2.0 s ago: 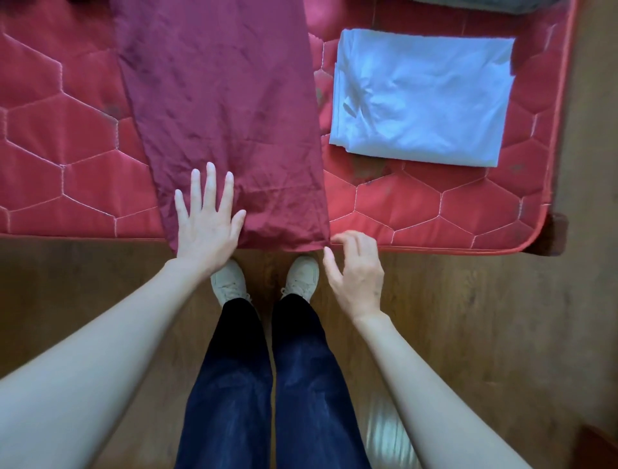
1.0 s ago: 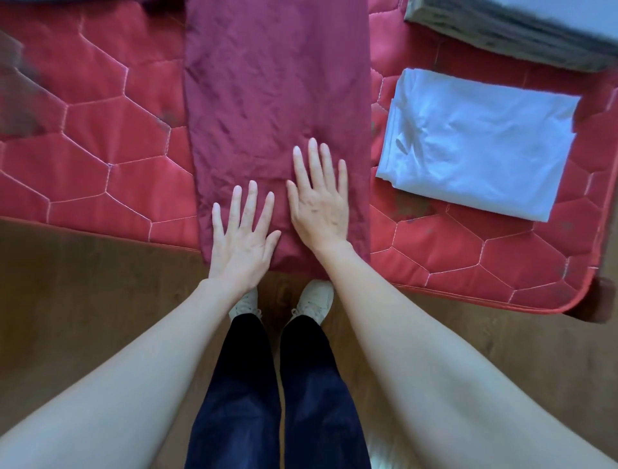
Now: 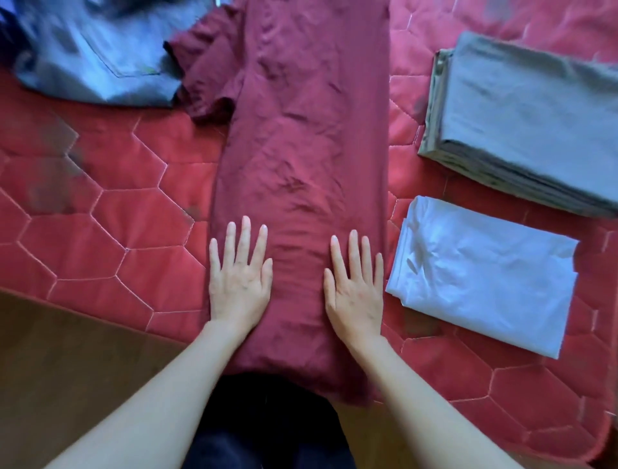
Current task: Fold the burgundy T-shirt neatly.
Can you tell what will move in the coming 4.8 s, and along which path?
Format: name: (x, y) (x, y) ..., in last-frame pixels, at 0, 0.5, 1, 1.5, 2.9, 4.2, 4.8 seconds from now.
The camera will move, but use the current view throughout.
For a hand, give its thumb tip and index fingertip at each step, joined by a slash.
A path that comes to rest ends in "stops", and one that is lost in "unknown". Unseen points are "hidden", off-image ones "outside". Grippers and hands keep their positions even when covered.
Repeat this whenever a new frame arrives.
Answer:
burgundy T-shirt: (304, 174) (304, 174) (304, 174) (304, 174) (324, 148) (311, 125) (309, 116)
left hand: (267, 261)/(259, 231) (296, 117)/(295, 88) (280, 40)/(283, 14) (209, 47)/(206, 10) (196, 89)/(200, 72) (222, 77)/(213, 18) (165, 3)/(169, 21)
right hand: (332, 270)/(339, 241) (318, 119)/(325, 93) (298, 44)/(307, 22) (230, 53)/(247, 31) (226, 110)/(243, 77) (228, 21)/(233, 22) (216, 83)/(216, 77)

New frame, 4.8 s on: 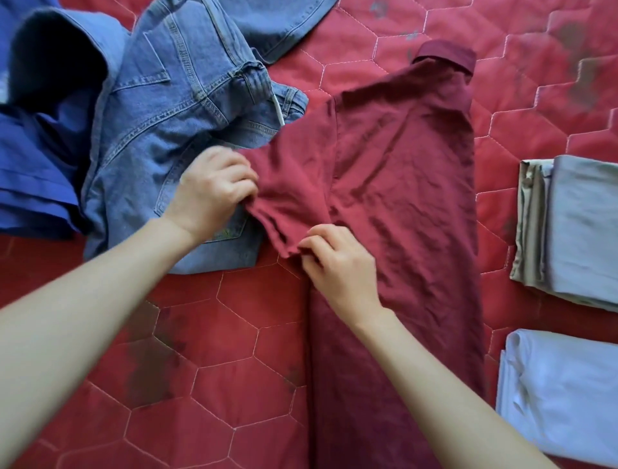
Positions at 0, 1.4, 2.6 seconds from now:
burgundy T-shirt: (391, 242) (384, 253) (390, 246)
left hand: (247, 172)/(251, 187) (350, 248)/(339, 207) (360, 251)/(356, 220)
right hand: (309, 250)/(310, 245) (384, 205)/(400, 187) (318, 170)/(311, 138)

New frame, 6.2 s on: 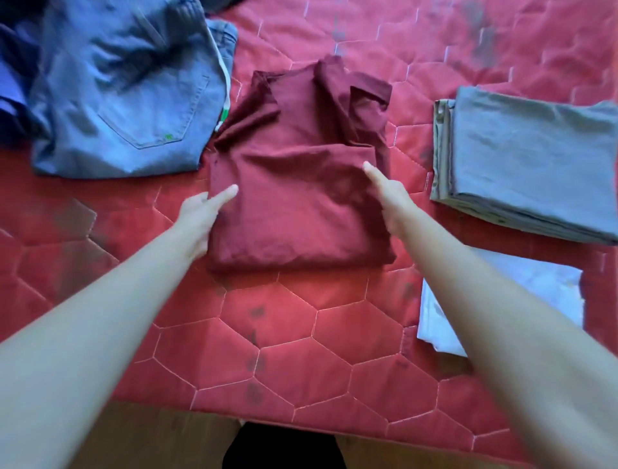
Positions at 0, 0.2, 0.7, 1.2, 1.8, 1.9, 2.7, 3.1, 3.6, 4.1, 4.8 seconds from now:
burgundy T-shirt: (301, 179) (302, 177) (309, 226) (307, 231) (312, 219) (313, 214) (310, 222) (318, 222) (318, 215) stops
left hand: (235, 186)/(232, 191) (237, 253)/(231, 249) (240, 288)/(222, 273) (244, 167)/(220, 158) (240, 149)/(241, 151) (228, 137)/(218, 131) (314, 184)/(315, 157) (320, 167)/(321, 136) (300, 177)/(300, 148) (284, 172)/(261, 146) (252, 270)/(219, 245)
right hand: (357, 169)/(356, 186) (360, 250)/(372, 259) (375, 290)/(385, 276) (354, 157)/(375, 148) (397, 145)/(399, 151) (399, 141)/(410, 139) (374, 139)/(390, 145) (403, 143)/(407, 153) (330, 155)/(336, 134) (384, 153)/(401, 132) (371, 263)/(381, 236)

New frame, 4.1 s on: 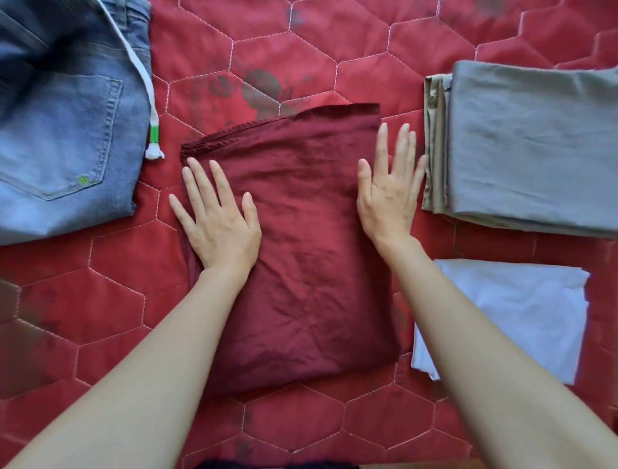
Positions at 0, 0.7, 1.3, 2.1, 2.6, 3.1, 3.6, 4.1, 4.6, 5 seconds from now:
burgundy T-shirt: (295, 247) (295, 247) (295, 247) (290, 259) (283, 227) (279, 213) (275, 215) (275, 212) (273, 227) (286, 280)
left hand: (244, 197)/(210, 166) (222, 326)/(178, 307) (262, 384)/(256, 343) (209, 335)/(209, 319) (189, 206)/(178, 193) (173, 175)/(144, 156) (229, 215)/(208, 180) (212, 227)/(182, 190) (211, 229)/(192, 193) (224, 276)/(199, 232)
right hand: (364, 161)/(384, 129) (358, 298)/(367, 264) (353, 364)/(353, 329) (385, 276)/(383, 262) (342, 176)/(350, 166) (351, 134)/(364, 115) (317, 187)/(330, 152) (336, 202)/(358, 167) (328, 223)/(352, 185) (346, 277)/(375, 236)

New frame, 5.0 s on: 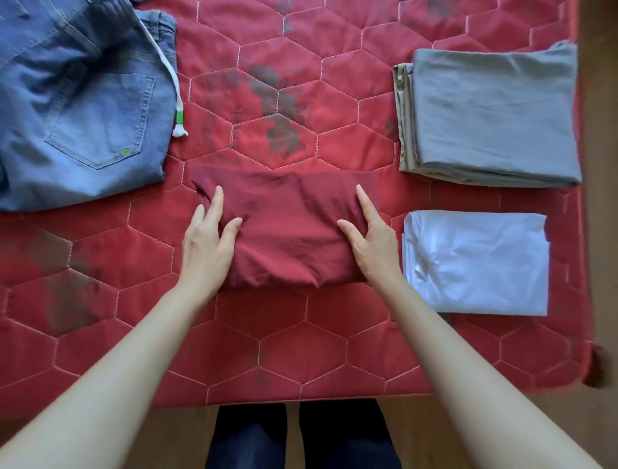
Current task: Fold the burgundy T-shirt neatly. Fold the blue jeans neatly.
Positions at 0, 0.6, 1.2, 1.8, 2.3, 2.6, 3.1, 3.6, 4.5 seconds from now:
burgundy T-shirt: (290, 227) (568, 183) (477, 264) (476, 255) stops
blue jeans: (82, 102) (82, 102) (82, 102) (82, 102) (82, 102) (82, 102) (82, 102) (82, 102) (200, 251)
left hand: (239, 220)/(218, 185) (516, 168)/(496, 108) (437, 266)/(424, 236) (482, 264)/(481, 234) (443, 256)/(435, 227) (446, 242)/(431, 220) (253, 239)/(236, 215) (60, 206)/(65, 168) (251, 383)/(244, 353)
right hand: (339, 220)/(360, 186) outside (522, 271)/(540, 245) (502, 253)/(507, 224) (500, 257)/(521, 230) (521, 245)/(525, 218) (325, 214)/(328, 189) (154, 193)/(135, 145) (308, 352)/(302, 320)

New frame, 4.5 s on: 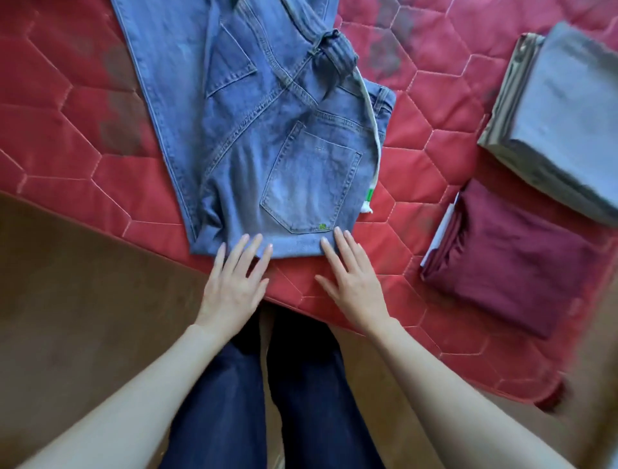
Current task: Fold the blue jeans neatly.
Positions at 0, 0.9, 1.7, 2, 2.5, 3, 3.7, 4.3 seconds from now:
blue jeans: (266, 131) (270, 139) outside (294, 2) (290, 41) (297, 30) (291, 35) (295, 27)
left hand: (262, 274)/(264, 246) (281, 12)/outside unknown
right hand: (321, 271)/(327, 241) (283, 25)/outside unknown

